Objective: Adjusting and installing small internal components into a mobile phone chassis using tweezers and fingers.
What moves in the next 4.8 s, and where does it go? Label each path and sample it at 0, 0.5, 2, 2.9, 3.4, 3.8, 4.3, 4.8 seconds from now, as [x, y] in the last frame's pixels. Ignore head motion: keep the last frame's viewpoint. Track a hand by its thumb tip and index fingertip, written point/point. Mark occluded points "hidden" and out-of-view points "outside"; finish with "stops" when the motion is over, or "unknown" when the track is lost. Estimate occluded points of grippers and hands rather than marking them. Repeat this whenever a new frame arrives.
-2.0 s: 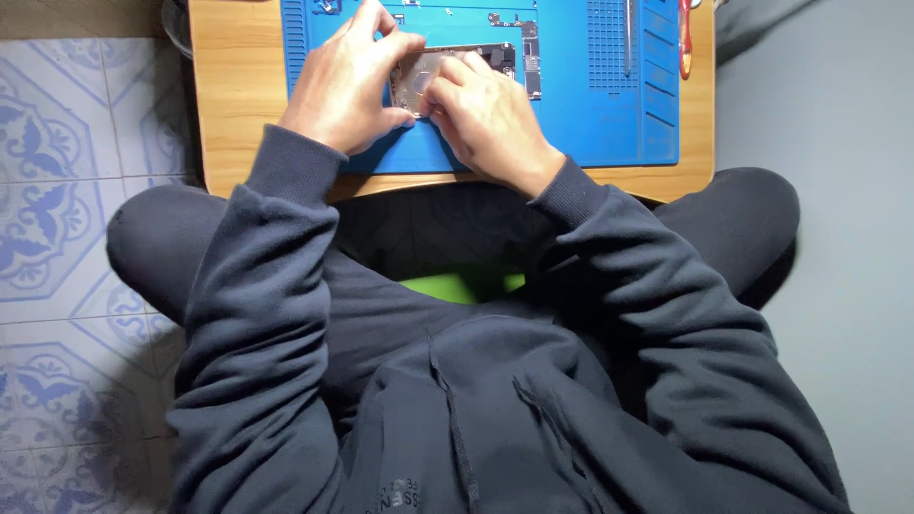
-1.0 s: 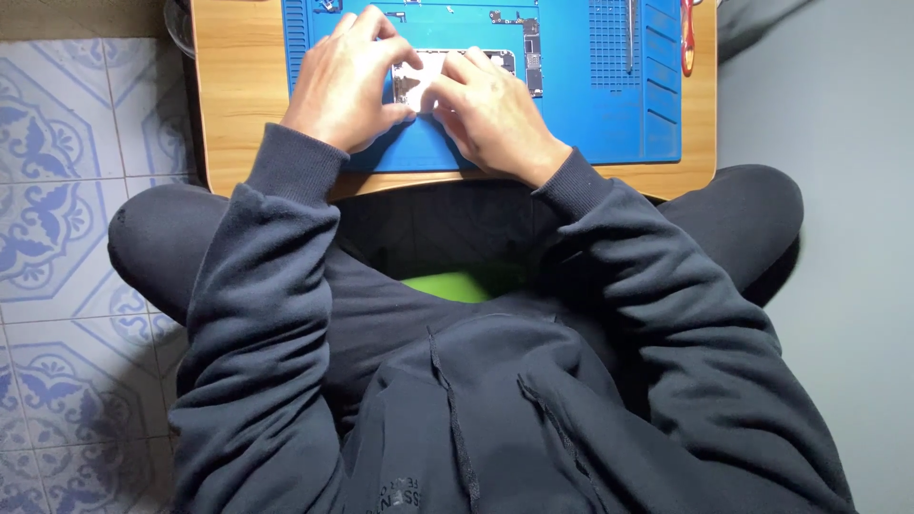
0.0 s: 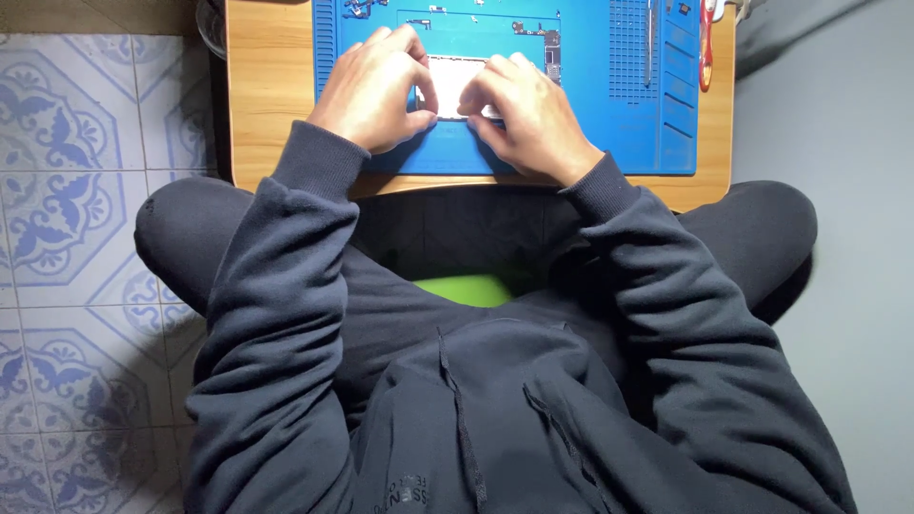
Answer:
left hand: [423, 117]/[422, 108] [332, 13]/[329, 14] [341, 5]/[337, 9] [369, 26]/[362, 31] [339, 0]/[332, 4] [339, 24]/[333, 19] [342, 12]/[339, 19] [341, 21]/[337, 28]
right hand: [478, 115]/[474, 105] [531, 78]/[532, 52] [539, 78]/[540, 60] [505, 103]/[512, 86] [508, 104]/[512, 90] [508, 106]/[510, 92] stops

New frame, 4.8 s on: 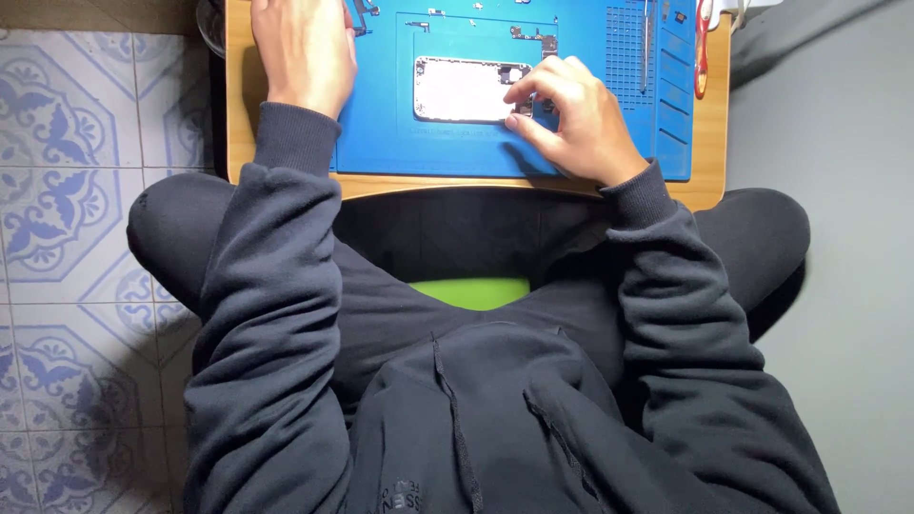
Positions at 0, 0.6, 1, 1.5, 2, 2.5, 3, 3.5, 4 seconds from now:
left hand: [345, 21]/[341, 28] [346, 18]/[346, 30] [407, 65]/[425, 59] [414, 101]/[423, 107] [417, 109]/[421, 104] [415, 99]/[411, 100] [414, 96]/[411, 93] [419, 89]/[409, 75] [423, 90]/[411, 75]
right hand: [509, 115]/[514, 102] [508, 119]/[513, 102] [504, 111]/[506, 100] [459, 122]/[453, 108] [445, 120]/[438, 114] [442, 117]/[439, 109] [444, 120]/[441, 110] [444, 120]/[442, 117] [446, 118]/[444, 107]

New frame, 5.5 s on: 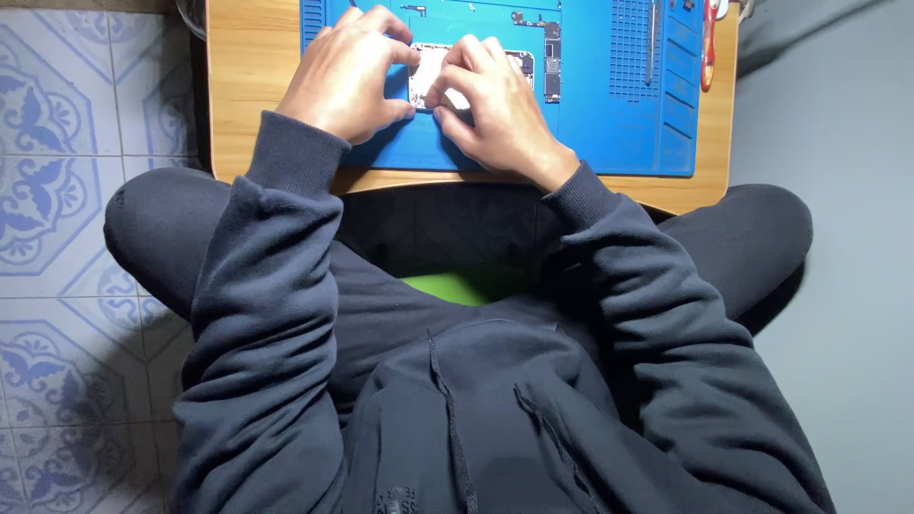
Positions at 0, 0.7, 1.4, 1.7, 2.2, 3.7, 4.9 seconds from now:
left hand: [402, 102]/[411, 56] [412, 105]/[411, 95] [415, 104]/[409, 96] [409, 100]/[407, 71] outside outside [410, 99]/[411, 99]
right hand: [442, 105]/[441, 99] [444, 107]/[438, 105] [513, 55]/[517, 47] outside/[677, 0] [666, 5]/[687, 7] [664, 17]/[697, 1] [457, 98]/[453, 96]

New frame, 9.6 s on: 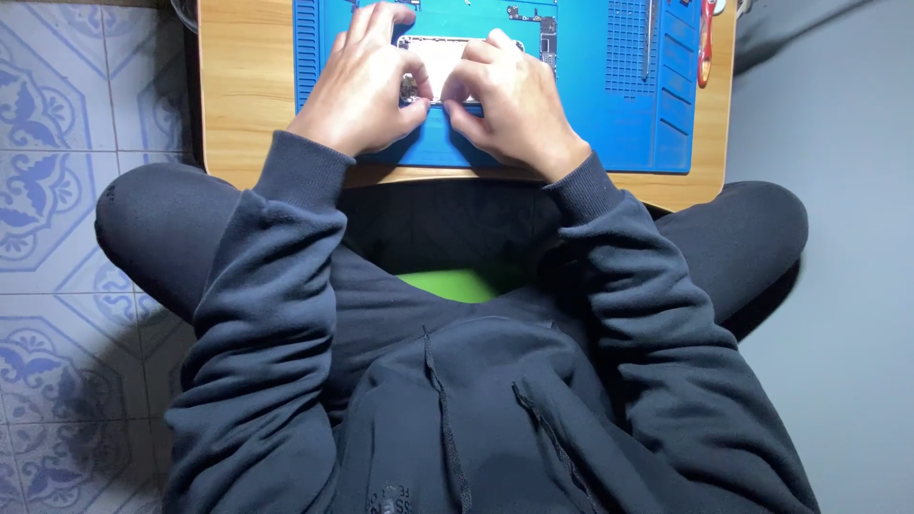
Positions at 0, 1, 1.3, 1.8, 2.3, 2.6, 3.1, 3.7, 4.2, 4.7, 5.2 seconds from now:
open metal phone chassis: [457, 71] [466, 70] [467, 71] [471, 74] [467, 57] [465, 53] stops
left hand: [412, 100]/[412, 96] [423, 98]/[422, 90] [421, 96]/[420, 88] [428, 90]/[425, 81] [425, 76]/[424, 66] [420, 65]/[420, 60] [427, 66]/[421, 63] [426, 66]/[425, 61] [429, 64]/[423, 69] [416, 71]/[414, 64] [416, 68]/[411, 65]
right hand: [458, 93]/[462, 95] [455, 93]/[451, 90] [474, 89]/[466, 84] [516, 51]/[515, 41] [518, 38]/[516, 28] [516, 36]/[512, 19] [516, 38]/[504, 19] [516, 39]/[504, 14] [457, 83]/[447, 78] [449, 71]/[447, 67] [451, 71]/[454, 69]

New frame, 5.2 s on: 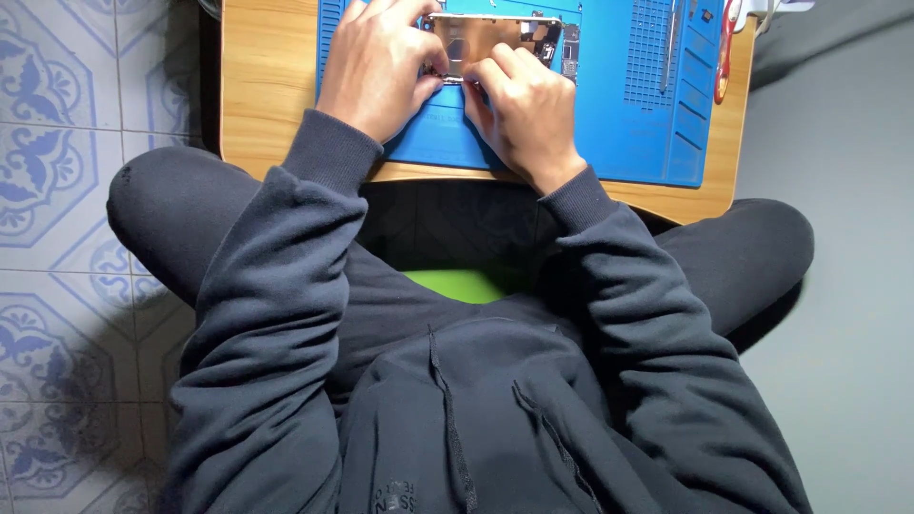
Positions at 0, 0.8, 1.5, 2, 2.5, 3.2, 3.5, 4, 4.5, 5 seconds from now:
metal tweezers: [670, 51] [670, 51] [669, 22] [705, 13] [487, 87] [469, 85] [468, 84] [482, 81] stops
right hand: [475, 74]/[479, 72] [474, 76]/[475, 69] [664, 32]/[684, 36] [707, 21]/[712, 30] [500, 93]/[501, 83] [488, 91]/[479, 81] [492, 90]/[478, 81] [501, 91]/[492, 78] [514, 93]/[506, 82] [514, 87]/[501, 87]

